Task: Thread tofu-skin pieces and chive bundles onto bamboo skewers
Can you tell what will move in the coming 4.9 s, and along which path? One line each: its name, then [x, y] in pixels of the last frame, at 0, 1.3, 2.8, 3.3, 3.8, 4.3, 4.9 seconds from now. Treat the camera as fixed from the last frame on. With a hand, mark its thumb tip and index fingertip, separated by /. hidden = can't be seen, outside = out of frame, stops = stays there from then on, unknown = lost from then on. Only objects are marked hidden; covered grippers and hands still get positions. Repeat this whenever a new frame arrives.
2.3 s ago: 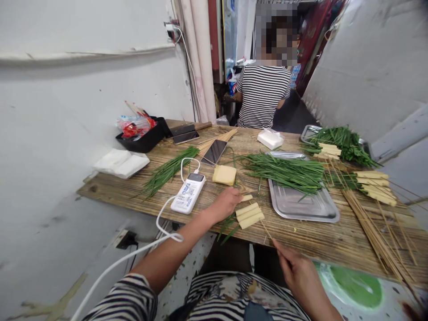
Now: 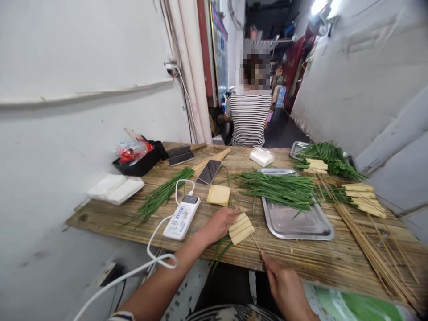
skewered tofu-skin chive rolls: [241, 229] [246, 222] stops
bamboo skewer: [257, 246] [276, 252] stops
bamboo skewer: hidden hidden [404, 285] [330, 269] [262, 254] [257, 251] [257, 251]
left hand: [239, 218]/[234, 227] [243, 231]/[239, 216] [242, 233]/[240, 217] [242, 234]/[238, 217] [240, 234]/[239, 217] [239, 234]/[239, 217] [240, 235]/[239, 222]
right hand: [270, 264]/[258, 253] [334, 249]/[326, 246] [421, 300]/[412, 295] unknown

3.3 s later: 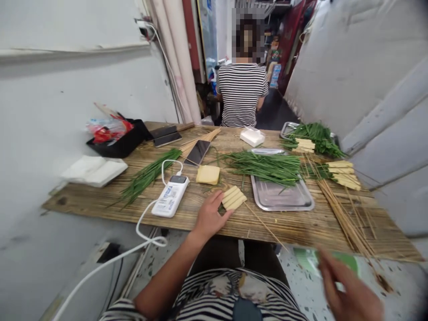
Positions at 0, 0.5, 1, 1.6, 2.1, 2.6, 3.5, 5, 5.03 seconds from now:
bamboo skewer: [308, 234] [249, 226] [245, 223] stops

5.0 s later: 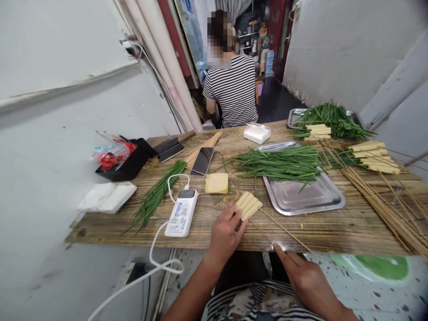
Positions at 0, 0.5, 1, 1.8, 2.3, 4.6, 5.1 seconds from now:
right hand: [295, 267]/[274, 245] [290, 265]/[271, 243] [287, 261]/[268, 241] [310, 277]/[287, 254] [302, 273]/[284, 251] unknown

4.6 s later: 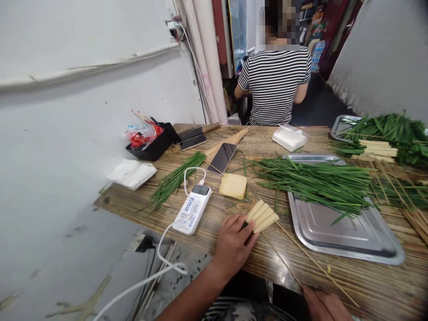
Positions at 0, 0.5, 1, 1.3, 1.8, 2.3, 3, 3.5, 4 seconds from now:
skewered tofu-skin chive rolls: [261, 217] [262, 215] [262, 215] [262, 215] [266, 224] [268, 225] [270, 218] [266, 225] [261, 225]
bamboo skewer: [314, 262] [314, 262] [314, 262] [314, 262] [314, 262] [310, 257] [304, 255] [304, 258] [297, 254]
bamboo skewer: hidden hidden [280, 253] [277, 248] [287, 265] [300, 292] [300, 292] [300, 292] [288, 274]
left hand: [256, 233]/[257, 223] [257, 230]/[258, 222] [256, 231]/[258, 223] [256, 231]/[258, 224] [256, 239]/[259, 219] [264, 238]/[264, 212] [270, 228]/[270, 208] [250, 228]/[247, 205] [236, 244]/[234, 225]

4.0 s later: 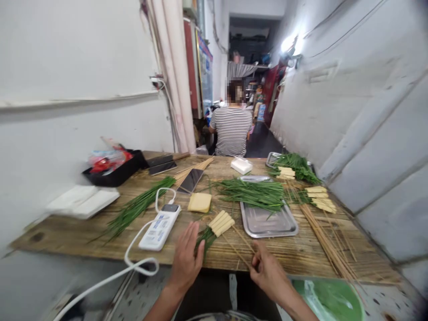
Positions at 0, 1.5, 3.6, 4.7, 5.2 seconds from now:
skewered tofu-skin chive rolls: [221, 223] [289, 171] stops
bamboo skewer: [245, 241] [298, 186] hidden hidden hidden
bamboo skewer: [238, 253] [294, 188] hidden hidden hidden
left hand: [202, 242]/[200, 224] [205, 245]/[202, 224] [208, 249]/[215, 233] [213, 250]/[219, 238] [214, 250]/[221, 236]
right hand: [254, 268]/[249, 243] [297, 187]/[299, 188] unknown

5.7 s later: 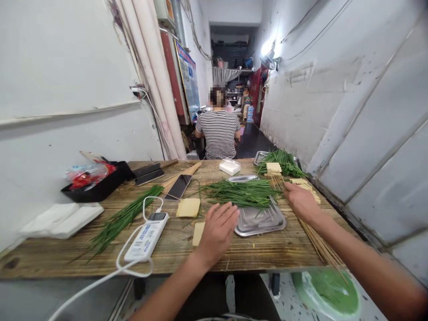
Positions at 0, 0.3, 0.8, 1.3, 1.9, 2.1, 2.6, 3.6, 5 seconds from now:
small bunch of chives: hidden [261, 210] [253, 215] [252, 219] [250, 221] [246, 223] [246, 222] [243, 223] [243, 218]
left hand: [234, 223]/[244, 212] [271, 204]/[274, 200] [274, 195]/[272, 202] [276, 200]/[273, 205] [273, 201]/[267, 208] [269, 201]/[266, 209] [266, 203]/[264, 211] [265, 203]/[264, 211] [262, 209]/[256, 220]

